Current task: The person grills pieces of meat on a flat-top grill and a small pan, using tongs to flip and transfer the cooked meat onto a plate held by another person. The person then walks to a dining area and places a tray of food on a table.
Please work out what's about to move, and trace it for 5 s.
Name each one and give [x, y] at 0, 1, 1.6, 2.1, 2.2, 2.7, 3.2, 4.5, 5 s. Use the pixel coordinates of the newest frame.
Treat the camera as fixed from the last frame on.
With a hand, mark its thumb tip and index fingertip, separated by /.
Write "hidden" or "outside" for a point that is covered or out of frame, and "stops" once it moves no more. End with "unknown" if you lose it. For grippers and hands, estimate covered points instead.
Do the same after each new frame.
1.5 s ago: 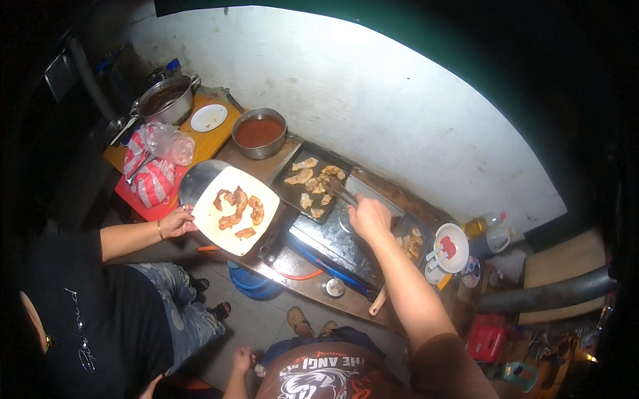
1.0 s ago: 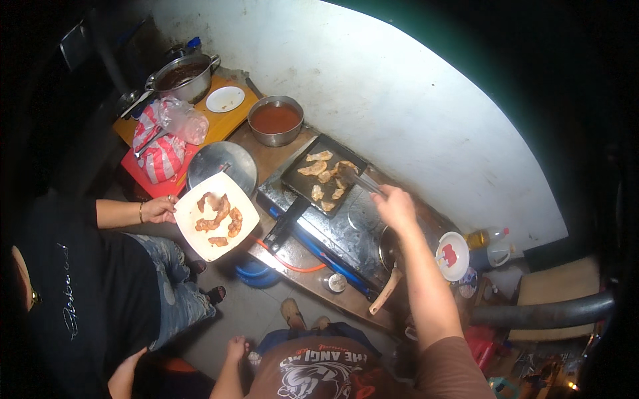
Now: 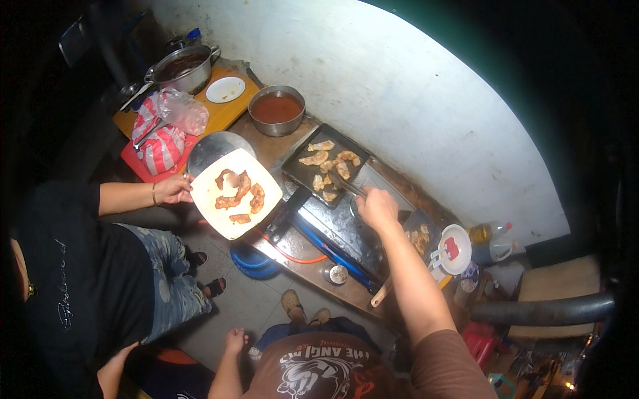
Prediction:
metal tongs: [346, 186] [349, 176] [356, 184] [352, 182] [349, 187] [353, 177] [368, 168] [333, 159] [351, 160]
long meat slice: [313, 159] [313, 159] [313, 159] [313, 159] [313, 159] [313, 159] [313, 159] [323, 156] [329, 156]
right hand: [359, 197]/[364, 191] [361, 187]/[367, 186] [368, 195]/[375, 194] [367, 193]/[373, 190] [363, 199]/[368, 196] [362, 193]/[369, 188] [384, 178]/[385, 186] [344, 172]/[350, 169] [364, 175]/[369, 169]

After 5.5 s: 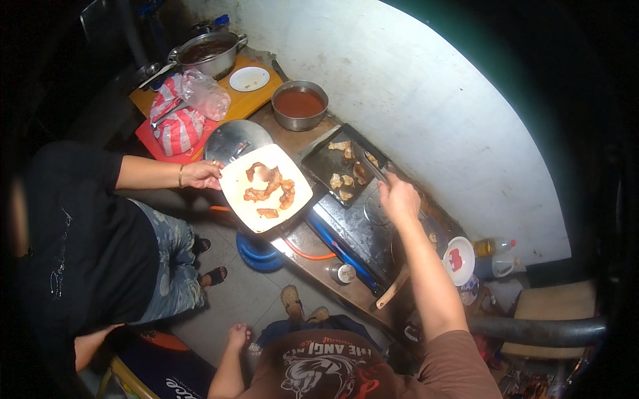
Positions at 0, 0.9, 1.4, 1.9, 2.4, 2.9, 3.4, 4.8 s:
metal tongs: [369, 167] [352, 166] [384, 164] [389, 164] [311, 191] [354, 196] [375, 182] [360, 201]
long meat slice: [349, 154] [318, 148] [282, 180] hidden hidden hidden hidden hidden
curved browned meat slice: [371, 159] [371, 159] [371, 159] [368, 156] [279, 175] [278, 178] hidden hidden
small pale meat piece: [335, 181] [335, 181] [335, 181] [335, 181] [335, 181] [336, 179] [348, 172] [342, 174]
right hand: [383, 184]/[388, 175] [375, 189]/[382, 181] [393, 179]/[402, 178] [396, 176]/[402, 173] [329, 210]/[337, 200] [368, 214]/[372, 203] [385, 195]/[392, 193] [374, 211]/[381, 209]

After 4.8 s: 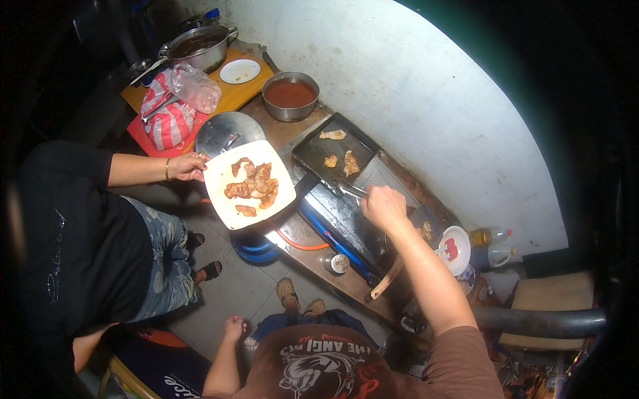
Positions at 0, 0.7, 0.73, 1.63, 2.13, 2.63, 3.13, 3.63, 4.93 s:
metal tongs: [349, 190] [354, 187] [350, 190] [357, 170] [316, 176] [393, 214] [427, 261] [385, 195] [329, 174]
thick browned meat slice: [350, 164] [350, 164] [350, 164] [350, 164] [350, 164] [350, 164] [350, 164] [355, 164] [267, 177]
small pale meat piece: [330, 161] [330, 161] [330, 161] [338, 154] [292, 155] hidden hidden hidden hidden
left hand: [241, 317]/[242, 318] [241, 319]/[243, 321] [241, 318]/[242, 319] [242, 317]/[244, 317] [237, 310]/[237, 311] [233, 301]/[234, 303] [246, 303]/[245, 305] [237, 331]/[236, 332] [215, 305]/[216, 305]
right hand: [365, 200]/[372, 198] [367, 198]/[374, 192] [366, 199]/[372, 192] [367, 188]/[372, 182] [329, 204]/[339, 193] [398, 241]/[403, 229] [430, 282]/[438, 275] [398, 216]/[404, 213] [340, 199]/[353, 190]

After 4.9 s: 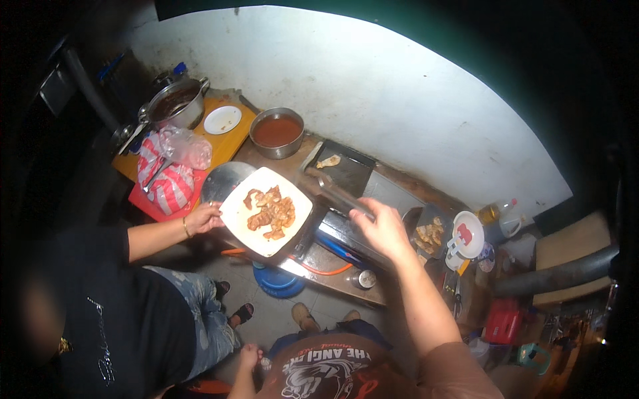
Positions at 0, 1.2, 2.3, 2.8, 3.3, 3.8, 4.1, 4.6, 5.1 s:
metal tongs: [337, 194] [458, 216] [456, 227] [453, 251] [450, 247] [459, 239] [459, 240] [408, 268] [457, 247]
pale tapered meat slice: [329, 162] [426, 196] [420, 218] [420, 218] [420, 218] hidden hidden hidden hidden
left hand: [256, 345]/[257, 345] [297, 237]/[295, 240] [279, 369]/[275, 373] [300, 355]/[298, 357] [292, 375]/[290, 378] [296, 376]/[294, 378] [291, 379]/[290, 379] [273, 379]/[271, 380] [283, 384]/[282, 386]
right hand: [354, 211]/[361, 201] [470, 233]/[472, 229] [463, 239]/[465, 237] [462, 267]/[464, 257] [459, 258]/[461, 251] [477, 248]/[474, 251] [478, 251]/[475, 254] [435, 283]/[429, 278] [472, 260]/[472, 250]

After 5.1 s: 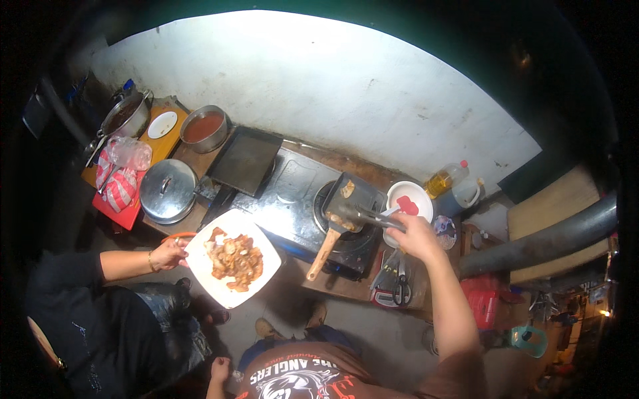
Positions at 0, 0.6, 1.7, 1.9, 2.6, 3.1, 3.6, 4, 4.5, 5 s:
metal tongs: [369, 216] [384, 205] [367, 196] [294, 236] [363, 203] [417, 216] [407, 272] [409, 277] stops
left hand: [228, 359]/[227, 361] [248, 365]/[248, 366] [255, 367]/[255, 367] [252, 370]/[252, 372] [258, 368]/[258, 369] [265, 383]/[265, 383] outside [307, 296]/[304, 297] [304, 271]/[294, 269] [308, 274]/[301, 271]
right hand: [388, 232]/[392, 220] [398, 216]/[396, 207] [395, 208]/[392, 204] [331, 242]/[331, 227] [374, 216]/[379, 206] [417, 234]/[420, 231] [399, 285]/[409, 281] [406, 306]/[413, 297] [442, 369]/[441, 372] [423, 339]/[421, 341]

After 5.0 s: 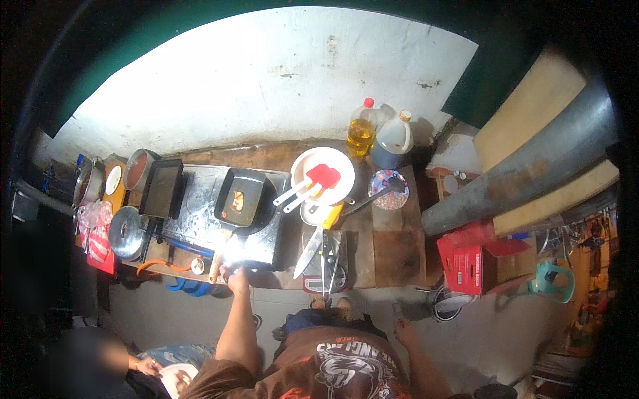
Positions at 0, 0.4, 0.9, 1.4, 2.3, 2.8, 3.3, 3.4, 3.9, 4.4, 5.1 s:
metal tongs: [329, 267] [329, 267] [329, 261] [290, 225] [251, 208] [189, 240] [217, 211] [206, 218] [168, 260] [173, 258] hidden
left hand: [241, 268]/[232, 267] [238, 267]/[229, 266] [242, 272]/[235, 266] [279, 273]/[275, 270] [305, 375]/[303, 375] [314, 389]/[316, 391] [303, 385]/[302, 383] [305, 384]/[302, 382] [315, 385]/[313, 385] [243, 322]/[234, 312] [208, 257]/[203, 246]
right hand: [396, 323]/[398, 322] [370, 308]/[376, 307] [326, 288]/[344, 285] [317, 245]/[324, 240] [271, 206]/[277, 198] [210, 236]/[214, 220] [251, 203]/[255, 213] [241, 207]/[245, 218] [195, 260]/[194, 238] [204, 263]/[206, 243] [360, 250]/[361, 241]

